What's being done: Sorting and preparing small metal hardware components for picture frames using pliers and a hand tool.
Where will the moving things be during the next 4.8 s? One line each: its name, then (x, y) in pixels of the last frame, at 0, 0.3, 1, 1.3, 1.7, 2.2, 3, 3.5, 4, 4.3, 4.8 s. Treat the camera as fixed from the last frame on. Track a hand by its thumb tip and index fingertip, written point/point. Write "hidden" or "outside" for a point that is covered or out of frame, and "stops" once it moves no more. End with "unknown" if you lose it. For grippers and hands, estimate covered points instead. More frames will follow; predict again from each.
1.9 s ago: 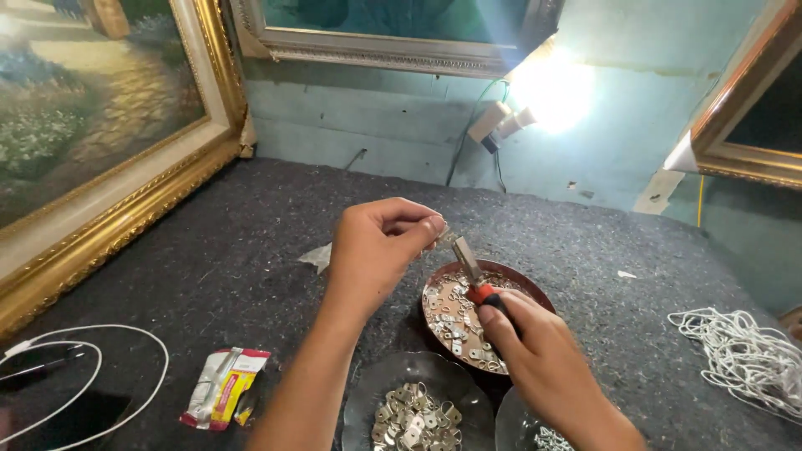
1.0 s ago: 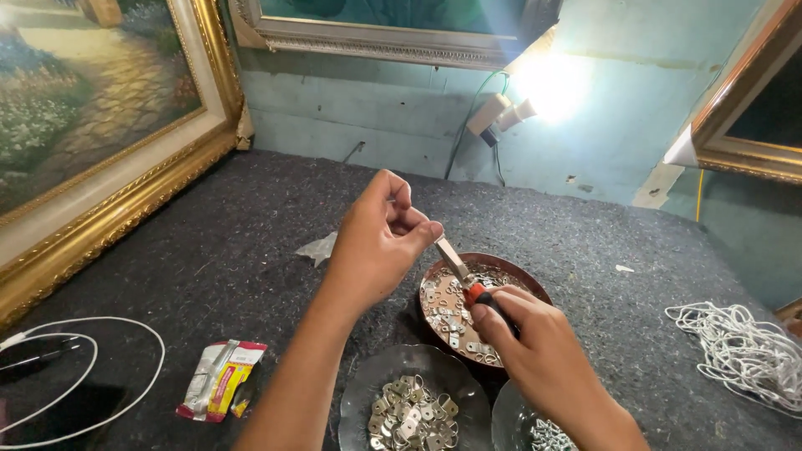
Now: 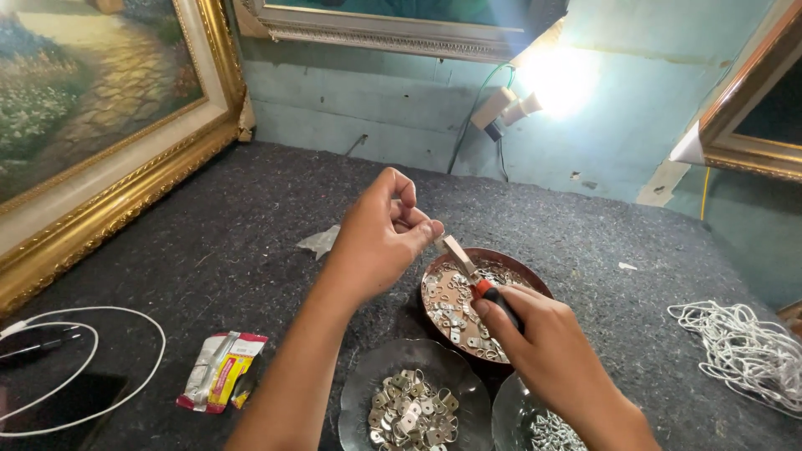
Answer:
pliers with orange and black handles: (481, 287) (482, 288) (496, 288) (603, 294) (648, 346) stops
small metal D-ring hanger: (441, 238) (441, 237) (447, 240) (486, 261) (538, 280) (565, 308) hidden hidden hidden hidden hidden
left hand: (438, 226)/(410, 212) (437, 228)/(413, 215) (443, 226)/(428, 213) (483, 247)/(479, 231) (530, 280)/(526, 262) (558, 313)/(543, 284) (470, 290)/(482, 295) (434, 335)/(457, 328) (451, 303)/(462, 298) (459, 309)/(474, 312) (495, 290)/(506, 279)
right hand: (480, 302)/(483, 325) (481, 303)/(479, 318) (494, 306)/(509, 337) (593, 308)/(616, 338) (603, 288)/(595, 291) (572, 305)/(563, 315) (575, 262)/(551, 284) (546, 277)/(533, 295) (522, 321)/(520, 314) (508, 344)/(515, 338) (520, 300)/(521, 294)

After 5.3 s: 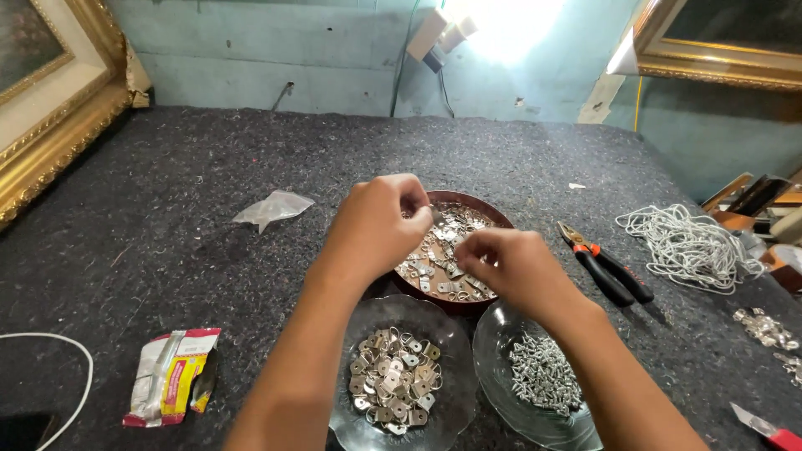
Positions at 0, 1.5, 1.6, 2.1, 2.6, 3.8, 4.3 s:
small metal D-ring hanger: (434, 213) (490, 205) (494, 206) (495, 203) (489, 212) (488, 201) (489, 203)
left hand: (429, 219)/(433, 222) (479, 207)/(482, 204) (484, 208)/(488, 206) (483, 206)/(488, 209) (479, 220)/(485, 224) (497, 223)/(486, 189) (504, 225)/(493, 187)
right hand: (461, 269)/(460, 264) (507, 214)/(497, 197) (502, 218)/(490, 202) (519, 185)/(493, 208) (488, 215)/(492, 218) (488, 210)/(490, 202) (493, 210)/(492, 203)

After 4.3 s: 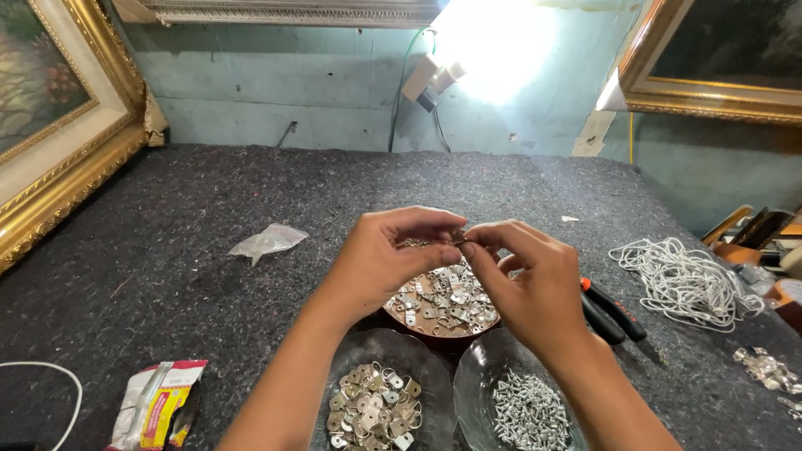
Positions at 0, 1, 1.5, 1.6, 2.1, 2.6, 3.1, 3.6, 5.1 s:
small metal D-ring hanger: (459, 239) (454, 237) (441, 261) (442, 265) (460, 243) (457, 236) (459, 241) (471, 239) (478, 246)
left hand: (468, 261)/(463, 224) (449, 233)/(450, 230) (446, 256)/(442, 272) (444, 256)/(445, 273) (454, 247)/(459, 238) (449, 234)/(450, 231) (450, 235)/(455, 237) (467, 241)/(464, 229) (472, 242)/(478, 233)
right hand: (464, 246)/(463, 239) (454, 251)/(461, 232) (446, 273)/(442, 265) (446, 275)/(444, 267) (460, 247)/(466, 254) (459, 246)/(467, 247) (465, 243)/(464, 251) (478, 236)/(485, 247) (486, 232)/(493, 236)

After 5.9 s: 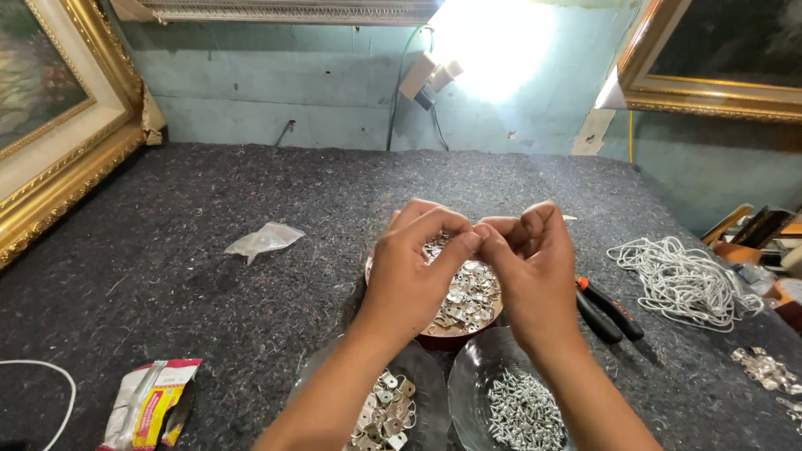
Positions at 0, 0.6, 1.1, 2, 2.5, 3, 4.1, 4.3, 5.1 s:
pliers with orange and black handles: (591, 296) (591, 296) (591, 296) (591, 296) (591, 296) hidden (571, 240) (532, 213) (453, 225)
small metal D-ring hanger: (476, 233) (473, 225) (472, 229) (477, 226) (469, 231) (444, 238) (404, 206) (374, 184) (384, 196)
left hand: (474, 235)/(472, 242) (468, 228)/(447, 218) (468, 233)/(428, 222) (477, 240)/(461, 225) (466, 239)/(463, 227) (444, 245)/(443, 242) (396, 206)/(398, 205) (360, 179)/(367, 182) (416, 212)/(428, 223)
right hand: (473, 228)/(517, 234) (483, 223)/(508, 209) (486, 225)/(518, 215) (492, 219)/(549, 225) (477, 231)/(522, 225) (562, 199)/(570, 194) (585, 244)/(585, 255) (545, 199)/(546, 237) (471, 222)/(471, 281)

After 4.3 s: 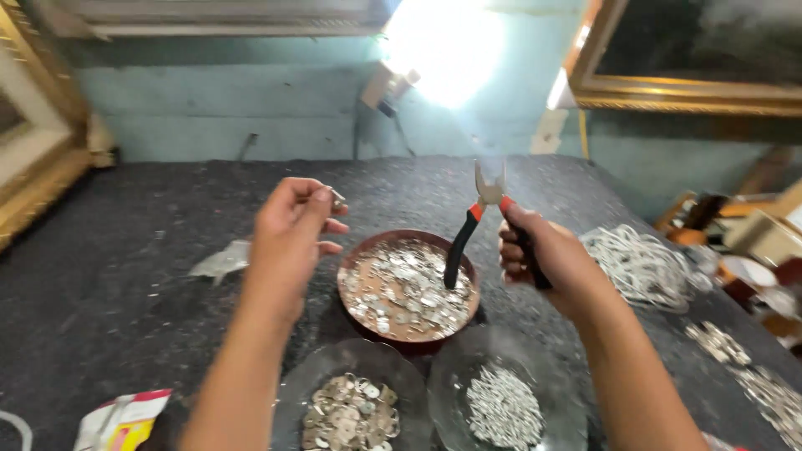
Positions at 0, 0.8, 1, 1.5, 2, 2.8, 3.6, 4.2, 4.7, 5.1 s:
pliers with orange and black handles: (491, 215) (414, 234) (416, 235) (391, 250) (364, 273) (373, 276) stops
small metal D-ring hanger: (336, 197) (347, 208) (350, 211) (357, 218) (325, 224) (334, 226) stops
left hand: (321, 193)/(329, 195) (379, 223)/(392, 233) (381, 227)/(391, 234) (350, 210)/(353, 221) (319, 208)/(316, 224) (328, 214)/(320, 231) (324, 212)/(316, 230) (321, 213)/(315, 230) (324, 214)/(318, 231) (328, 210)/(319, 229)
right hand: (503, 202)/(507, 238) (433, 229)/(437, 286) (435, 237)/(425, 289) (405, 251)/(381, 257) (373, 285)/(381, 314) (374, 290)/(395, 311) (374, 295)/(389, 307) (375, 289)/(389, 311) (374, 289)/(393, 311) (371, 290)/(385, 309)

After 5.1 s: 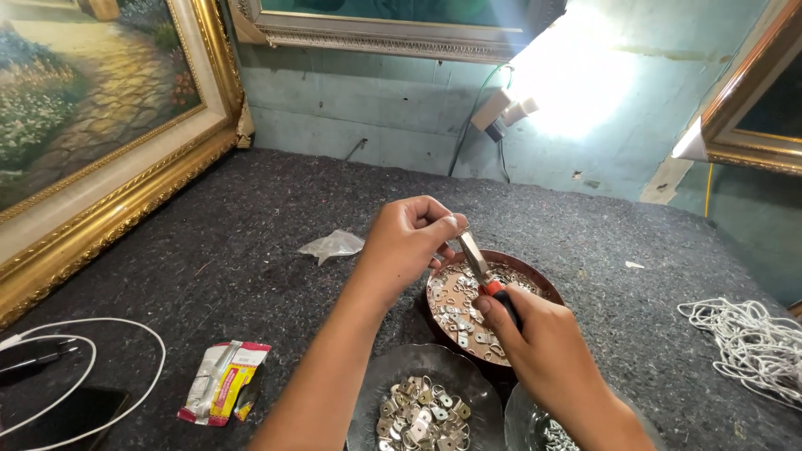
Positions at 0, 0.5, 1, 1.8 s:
pliers with orange and black handles: (491, 287) (491, 289) (610, 300) (613, 331)
left hand: (464, 217)/(453, 233) (467, 222)/(458, 236) (471, 225)/(470, 237) (470, 316)/(468, 316)
right hand: (482, 301)/(489, 323) (481, 303)/(491, 327) (601, 317)/(625, 338) (586, 353)/(602, 325)

